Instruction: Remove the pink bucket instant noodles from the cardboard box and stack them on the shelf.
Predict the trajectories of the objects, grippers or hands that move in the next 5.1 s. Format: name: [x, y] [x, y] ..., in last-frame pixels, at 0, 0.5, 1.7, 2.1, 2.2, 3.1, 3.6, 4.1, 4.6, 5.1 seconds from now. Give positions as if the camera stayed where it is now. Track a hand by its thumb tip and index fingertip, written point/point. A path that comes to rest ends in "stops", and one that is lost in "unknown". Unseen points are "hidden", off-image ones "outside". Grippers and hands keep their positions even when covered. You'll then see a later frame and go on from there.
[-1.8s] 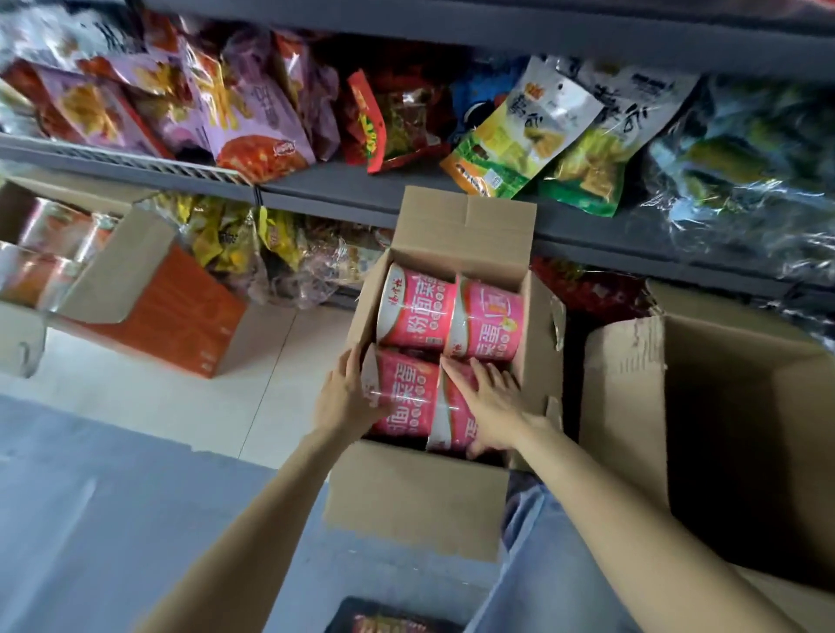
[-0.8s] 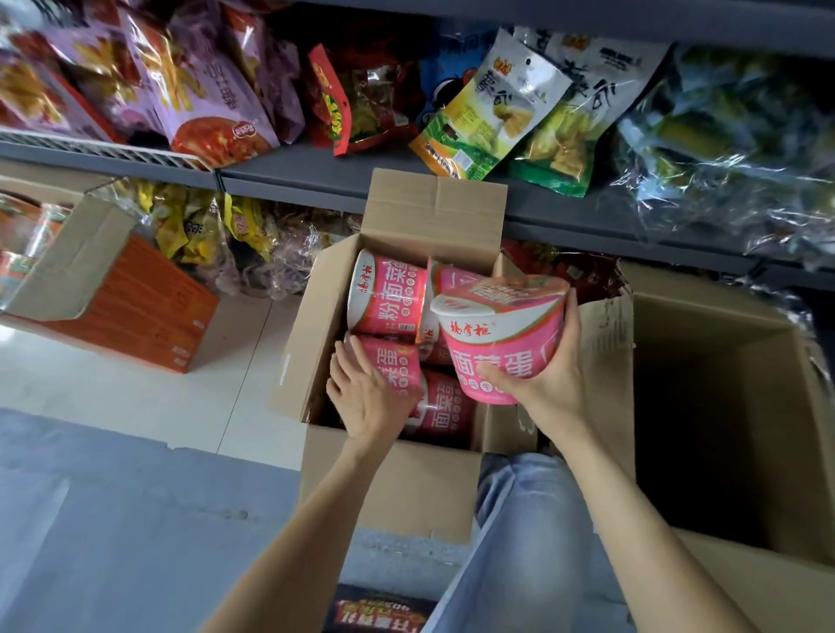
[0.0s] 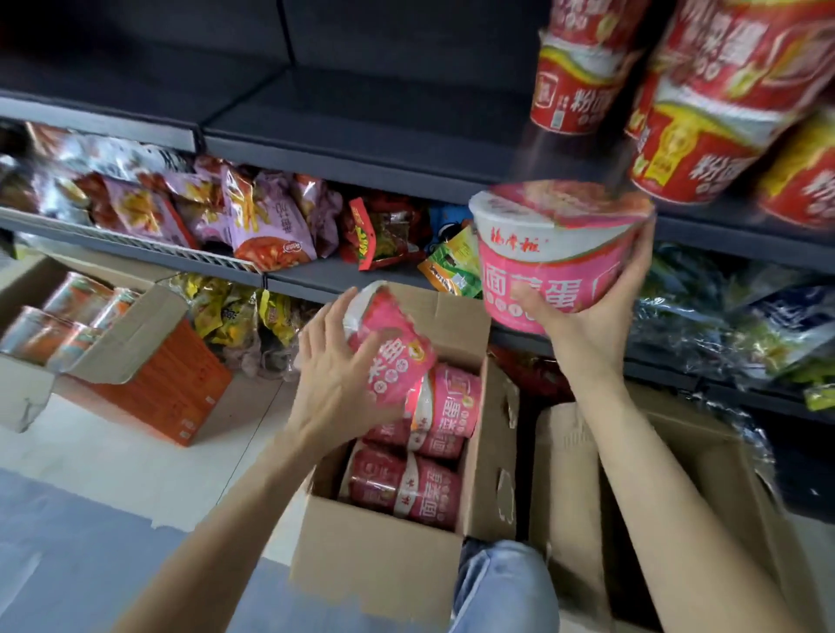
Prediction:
pink instant noodle bucket: [558, 255] [578, 145] [559, 147] [575, 145] stops
pink instant noodle bucket: [389, 346] [463, 99] [618, 14] [627, 25] stops
pink instant noodle bucket: [447, 399] [447, 399] [447, 399] [447, 399] [447, 391] [491, 365] [511, 369] [449, 91] [468, 104] [459, 102]
pink instant noodle bucket: [391, 415] [391, 415] [391, 415] [391, 415] [391, 415] [399, 388] [395, 365] [287, 140] outside outside
left hand: [408, 396]/[386, 330] [450, 152]/[489, 84] [579, 97]/[553, 25] [379, 328]/[383, 300] [353, 375]/[339, 344] [406, 367]/[394, 396] [402, 363]/[372, 358] [326, 179]/[232, 122] outside [467, 118]/[394, 65]
right hand: [516, 288]/[633, 221] [543, 141]/[658, 101] [602, 117]/[644, 46] [482, 339]/[481, 309] [451, 384]/[458, 337] [467, 394]/[532, 322] [493, 394]/[570, 322] [404, 119]/[517, 72] [496, 161]/[528, 118] [473, 138]/[484, 80]

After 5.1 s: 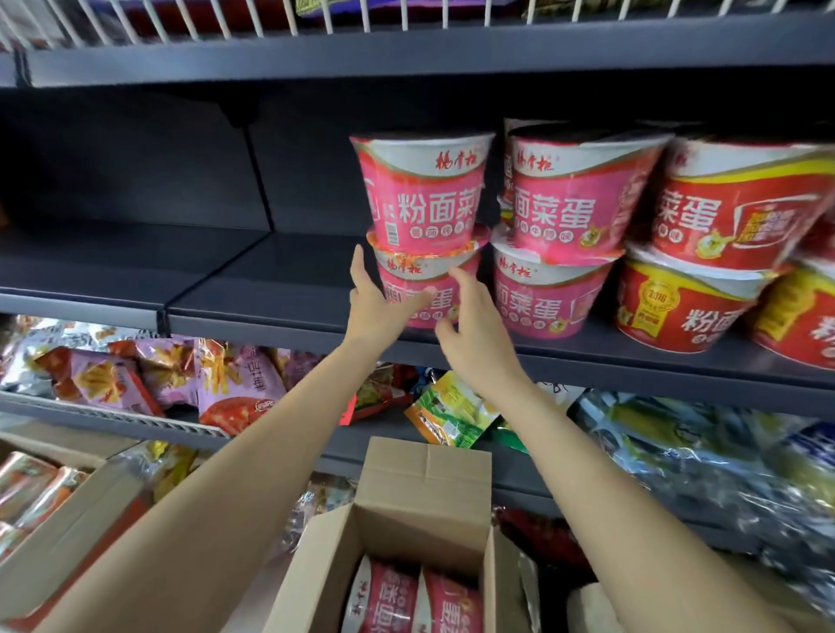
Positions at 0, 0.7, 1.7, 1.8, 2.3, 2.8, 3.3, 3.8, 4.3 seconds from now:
pink instant noodle bucket: [425, 281] [449, 237] hidden hidden hidden hidden hidden hidden [410, 224]
pink instant noodle bucket: [423, 191] [450, 167] hidden hidden hidden hidden hidden hidden [439, 112]
pink instant noodle bucket: [449, 604] [449, 604] [441, 615] [443, 615] [436, 613] [512, 538] [527, 544] [578, 586] [457, 321]
pink instant noodle bucket: [381, 598] [381, 598] [381, 598] [381, 598] [381, 598] [381, 598] [398, 604] [403, 578] [197, 370]
left hand: [436, 292]/[360, 246] [438, 254]/[432, 237] [320, 617]/[318, 599] [320, 617]/[319, 598] [318, 620]/[316, 604] [370, 632]/[361, 599] [426, 627]/[384, 567] outside/[387, 549] [247, 461]/[187, 374]
right hand: [443, 313]/[448, 259] [466, 310]/[451, 264] outside/[424, 561] outside/[424, 563] outside/[414, 558] [475, 604]/[556, 528] [503, 619]/[581, 540] outside/[646, 569] [389, 386]/[536, 267]

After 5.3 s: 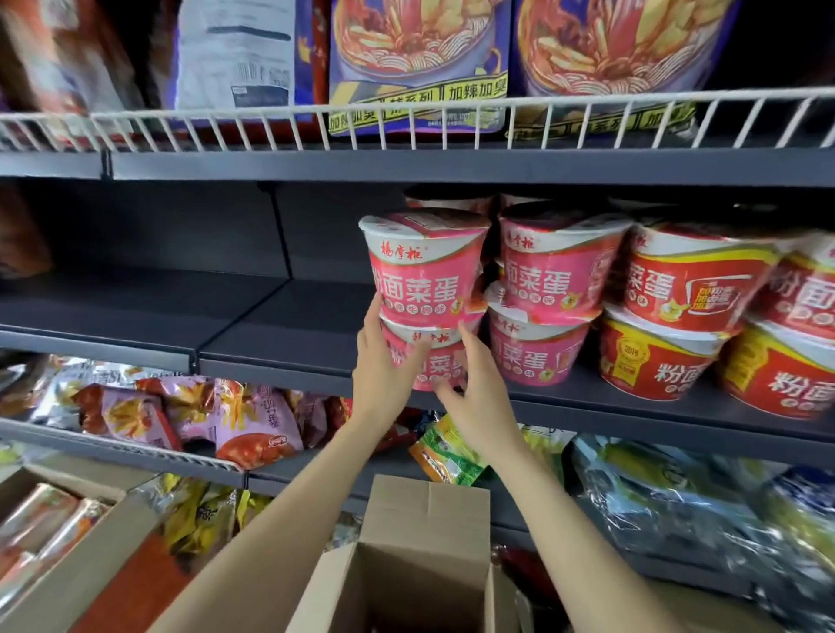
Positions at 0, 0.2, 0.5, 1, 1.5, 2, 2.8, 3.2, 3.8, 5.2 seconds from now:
pink instant noodle bucket: outside outside outside outside outside outside outside outside outside [291, 350]
pink instant noodle bucket: outside outside outside outside outside outside outside outside outside [120, 412]
left hand: [437, 340]/[388, 284] [429, 331]/[392, 276] [411, 393]/[393, 336] outside outside outside outside outside outside [144, 474]/[17, 383]
right hand: [433, 376]/[458, 316] [420, 367]/[450, 305] [424, 431]/[431, 379] outside outside outside outside/[410, 626] outside/[422, 616] outside/[427, 612] [264, 358]/[349, 293]

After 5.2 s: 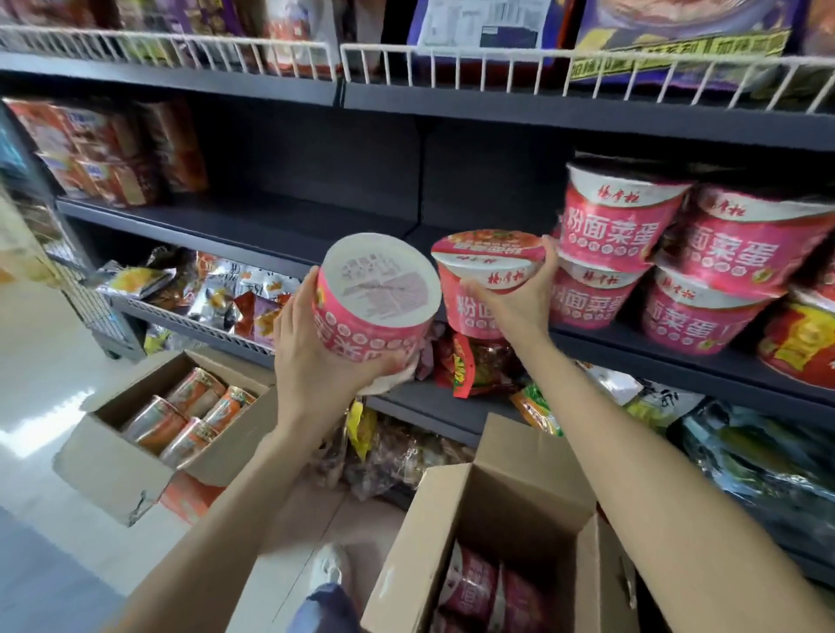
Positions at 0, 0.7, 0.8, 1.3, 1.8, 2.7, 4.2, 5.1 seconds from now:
pink instant noodle bucket: [487, 281] [485, 274] [485, 273] [484, 269] [484, 269] [504, 237] hidden hidden
pink instant noodle bucket: [374, 307] [459, 261] [475, 235] [500, 195] [496, 198] [516, 182] hidden hidden
pink instant noodle bucket: [467, 582] [467, 582] [467, 582] [467, 582] [467, 582] [467, 582] [471, 578] [447, 497]
left hand: [405, 356]/[316, 269] [423, 239]/[449, 283] [419, 220]/[468, 261] [441, 216]/[447, 210] [481, 208]/[462, 179] [469, 235]/[474, 229] [454, 524]/[457, 507] [425, 504]/[434, 503]
right hand: [462, 285]/[537, 238] [494, 277]/[533, 213] [505, 252]/[539, 205] [522, 192]/[531, 205] [515, 221]/[513, 213] [496, 281]/[499, 240] [454, 609]/[463, 550] [449, 560]/[491, 489]

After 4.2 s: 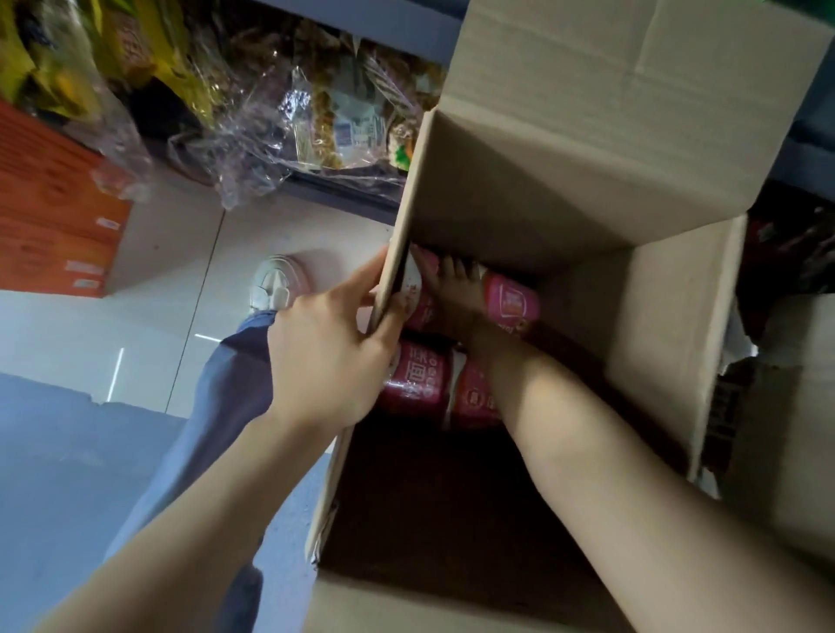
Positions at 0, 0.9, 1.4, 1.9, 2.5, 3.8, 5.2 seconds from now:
pink instant noodle bucket: [437, 290] [351, 292] [209, 214] [278, 252] [287, 247] hidden hidden
pink instant noodle bucket: [509, 304] [501, 315] [498, 319] [498, 298] [491, 294] hidden hidden
left hand: [396, 293]/[405, 244] [198, 401]/[299, 313] [156, 290]/[196, 263] [228, 296]/[243, 281] [243, 290]/[262, 276] unknown
right hand: [414, 339]/[425, 263] [360, 520]/[530, 249] [471, 317]/[494, 274] [444, 308]/[477, 279] [449, 304]/[471, 266] unknown

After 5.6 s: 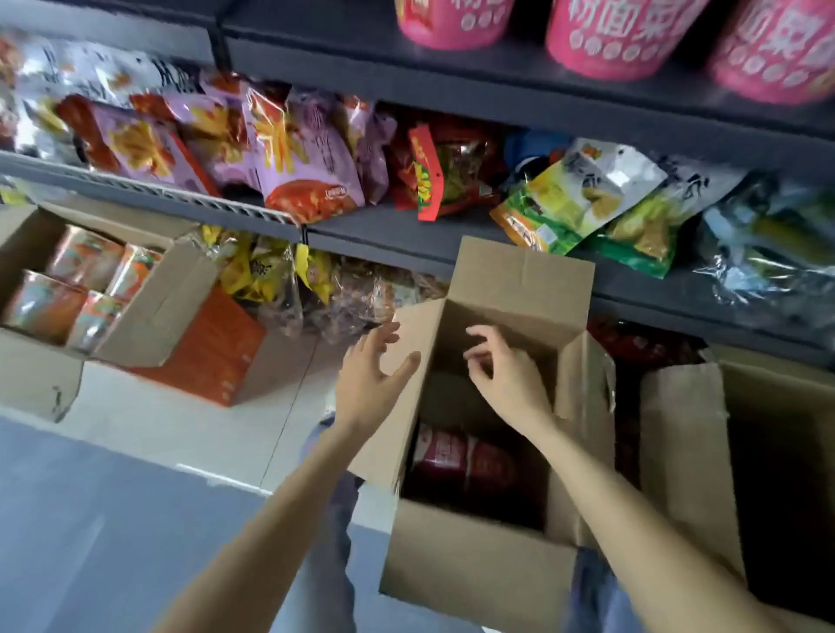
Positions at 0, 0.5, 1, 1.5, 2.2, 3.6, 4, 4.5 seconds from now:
pink instant noodle bucket: [441, 454] [437, 455] [446, 454] [483, 398] outside hidden hidden hidden
pink instant noodle bucket: [492, 466] [492, 466] [492, 466] [492, 466] hidden [487, 469] [484, 441] [464, 437]
left hand: [419, 351]/[403, 330] [428, 383]/[424, 359] [430, 381]/[427, 359] [435, 371]/[425, 367] [326, 84]/outside [427, 385]/[422, 351] stops
right hand: [470, 363]/[467, 332] [445, 454]/[440, 423] [427, 460]/[429, 420] [467, 432]/[517, 352] [286, 10]/outside [471, 467]/[468, 426] [490, 404]/[485, 391] [456, 450]/[456, 406]

